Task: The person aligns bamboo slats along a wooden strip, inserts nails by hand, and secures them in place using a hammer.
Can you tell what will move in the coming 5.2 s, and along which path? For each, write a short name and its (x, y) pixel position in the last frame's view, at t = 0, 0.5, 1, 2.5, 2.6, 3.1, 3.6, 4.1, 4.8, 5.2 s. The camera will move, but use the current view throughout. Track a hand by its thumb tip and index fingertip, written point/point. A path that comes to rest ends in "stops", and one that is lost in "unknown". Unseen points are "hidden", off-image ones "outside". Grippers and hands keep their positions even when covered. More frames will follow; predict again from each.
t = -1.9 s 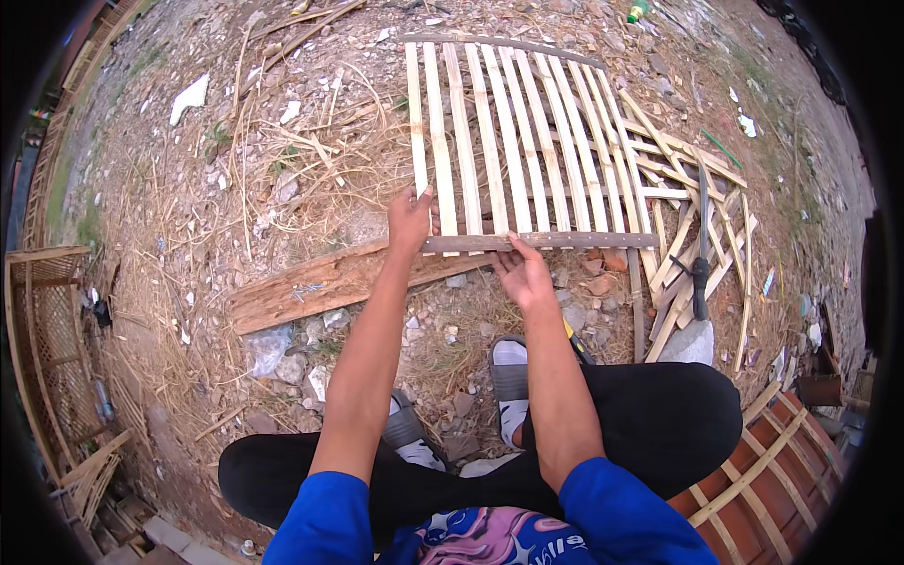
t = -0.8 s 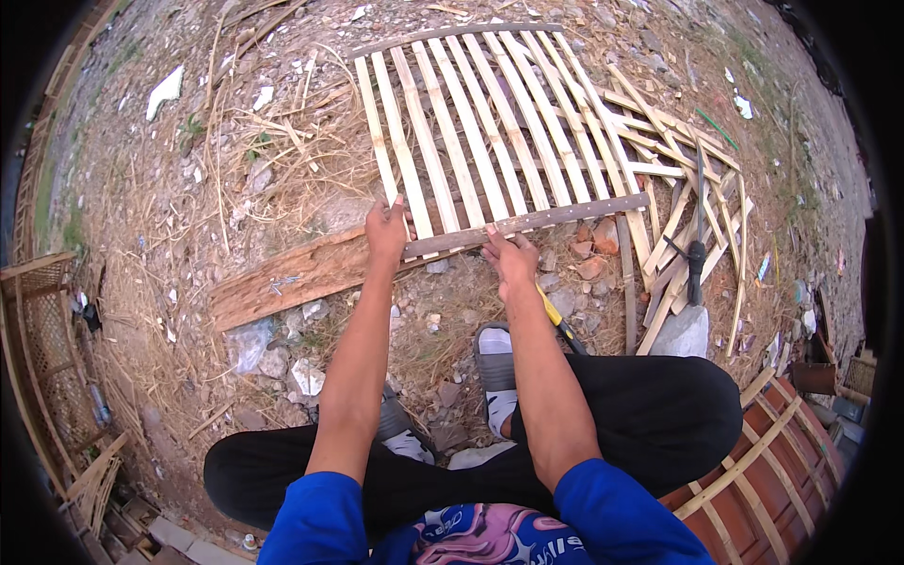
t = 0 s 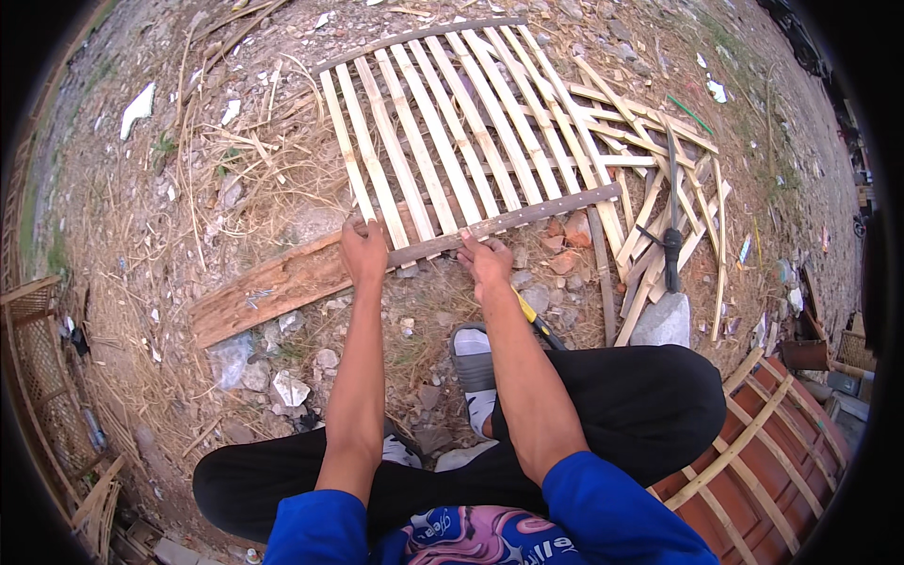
bamboo slat panel with dark wooden strips: (463, 133) (458, 131) (459, 131) (446, 113) (426, 112) (320, 148) (333, 179) (335, 195) (329, 234) (328, 233)
left hand: (371, 221)/(362, 220) (405, 235)/(396, 219) (411, 236)/(403, 216) (409, 239)/(384, 227) (400, 240)/(372, 229) (443, 266)/(403, 234) (432, 307)/(417, 265) (416, 306)/(407, 295) (442, 319)/(429, 314) (439, 319)/(427, 314)
right hand: (462, 233)/(469, 238) (461, 233)/(469, 237) (465, 233)/(472, 240) (452, 204)/(454, 205) (444, 199)/(445, 196) (430, 171)/(424, 170) (440, 197)/(444, 199) (446, 208)/(457, 214) (443, 215)/(459, 213) (441, 219)/(460, 214)

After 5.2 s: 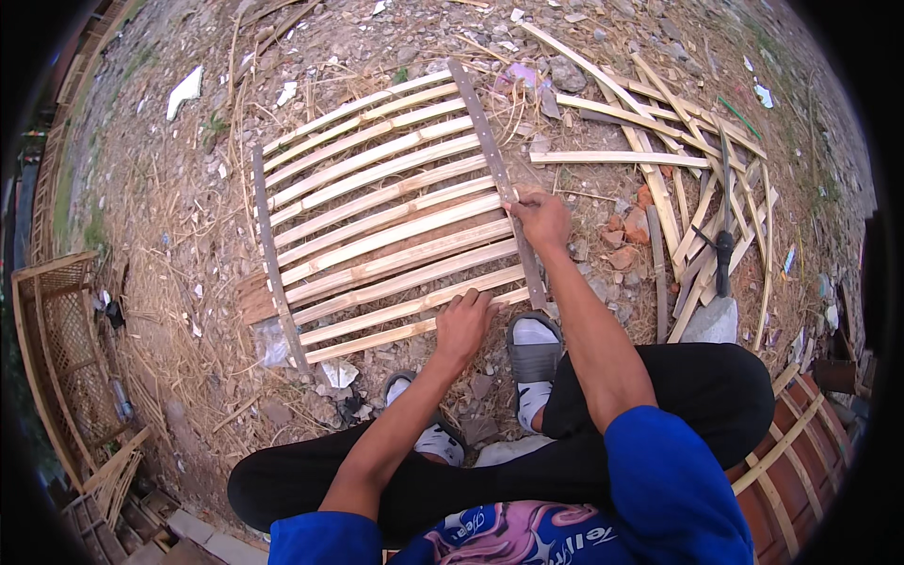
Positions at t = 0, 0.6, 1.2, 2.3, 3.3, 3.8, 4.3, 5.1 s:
bamboo slat panel with dark wooden strips: (390, 215) (386, 216) (375, 221) (373, 218) (369, 221) (356, 219) (372, 214) (379, 208)
left hand: (498, 308)/(486, 302) (493, 310)/(485, 298) (221, 301)/(215, 279) (314, 278)/(308, 282) (268, 278)/(277, 278) (253, 286)/(269, 278) (300, 289)/(303, 287) (297, 283)/(303, 281)
right hand: (505, 207)/(523, 204) (510, 214)/(539, 219) (517, 204)/(548, 208) (528, 202)/(548, 210) (525, 199)/(542, 198) (534, 171)/(542, 185) (537, 176)/(547, 187) (541, 192)/(549, 205)

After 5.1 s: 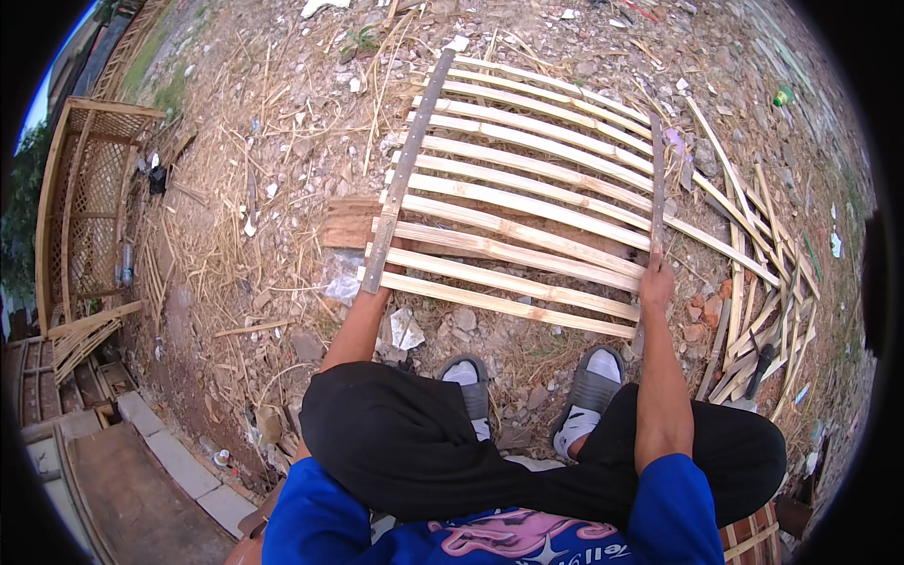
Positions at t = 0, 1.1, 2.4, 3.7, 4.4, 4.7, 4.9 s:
bamboo slat panel with dark wooden strips: (528, 195) (526, 204) (550, 197) stops
left hand: (396, 226)/(401, 227) (347, 285)/(339, 275) (515, 248)/(529, 240) (589, 266)/(599, 255) stops
right hand: (656, 249)/(652, 262) (646, 237)/(644, 249) (665, 241)/(675, 235) (625, 289)/(633, 274) (621, 292)/(633, 276) (620, 290)/(634, 273) (623, 292)/(638, 270)

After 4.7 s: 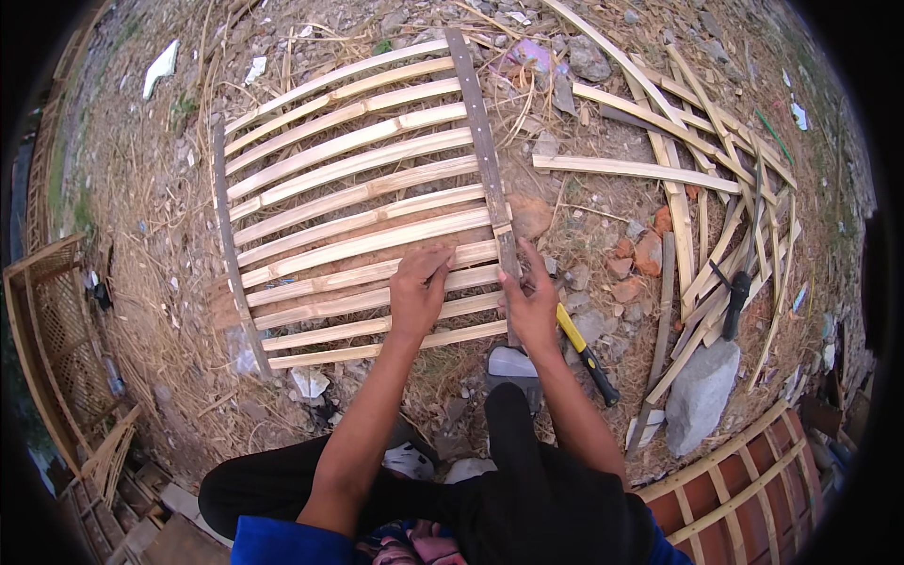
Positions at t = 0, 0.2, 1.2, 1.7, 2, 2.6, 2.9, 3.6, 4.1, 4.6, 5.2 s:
bamboo slat panel with dark wooden strips: (363, 209) (361, 212) (349, 213) (346, 218) (348, 217) (349, 215) (353, 217) (353, 216) (356, 215) (357, 211) (359, 208)
left hand: (448, 262)/(450, 249) (451, 261)/(451, 248) (513, 260)/(512, 247) (499, 295)/(500, 282) (494, 296)/(493, 286) (504, 294)/(493, 274) (498, 261)/(496, 248) (509, 249)/(512, 237) (505, 253)/(508, 239) stops

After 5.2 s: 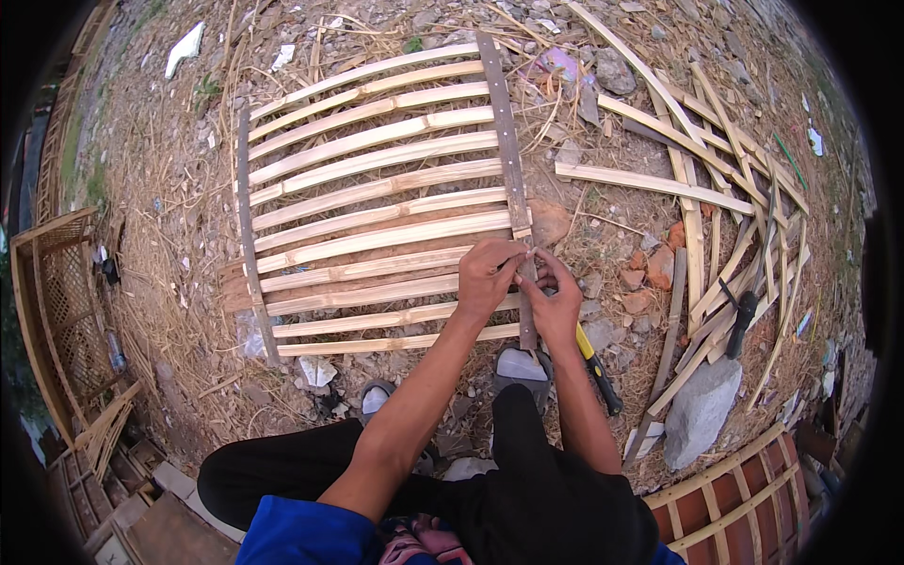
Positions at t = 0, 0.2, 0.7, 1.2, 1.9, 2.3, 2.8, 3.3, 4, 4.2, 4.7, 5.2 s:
claw hammer with yellow and black handle: (586, 346) (586, 346) (586, 346) (578, 331) (575, 298) (572, 295) (565, 295) (578, 294) (567, 294) (564, 292) (581, 295) (559, 288)
right hand: (520, 280)/(539, 252) (520, 280)/(538, 252) (521, 281)/(542, 252) (580, 346)/(590, 323) (569, 310)/(578, 291) (569, 308)/(577, 286) (565, 308)/(571, 287) (573, 309)/(580, 287) (567, 309)/(573, 290) stops

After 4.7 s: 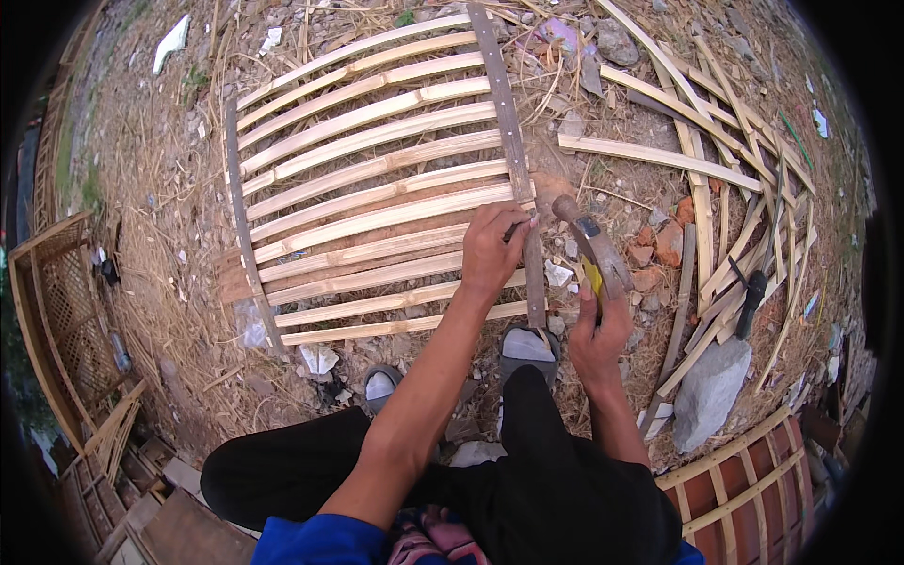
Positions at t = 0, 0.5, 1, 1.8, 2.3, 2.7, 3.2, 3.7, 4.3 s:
claw hammer with yellow and black handle: (592, 273) (567, 266) (579, 268) (568, 262) (569, 262) (577, 265) (590, 260) (598, 250) (642, 298)
left hand: (531, 225)/(525, 219) (529, 226)/(525, 218) (530, 228)/(525, 217) (501, 239)/(510, 205) (502, 229)/(518, 202) (499, 228)/(526, 206) (501, 224)/(518, 184) stops
right hand: (580, 289)/(587, 268) (576, 289)/(581, 268) (572, 289)/(578, 264) (531, 277)/(570, 255) (535, 276)/(569, 255) (578, 281)/(585, 258) (591, 278)/(597, 252) (590, 278)/(597, 252) (610, 291)/(616, 267)

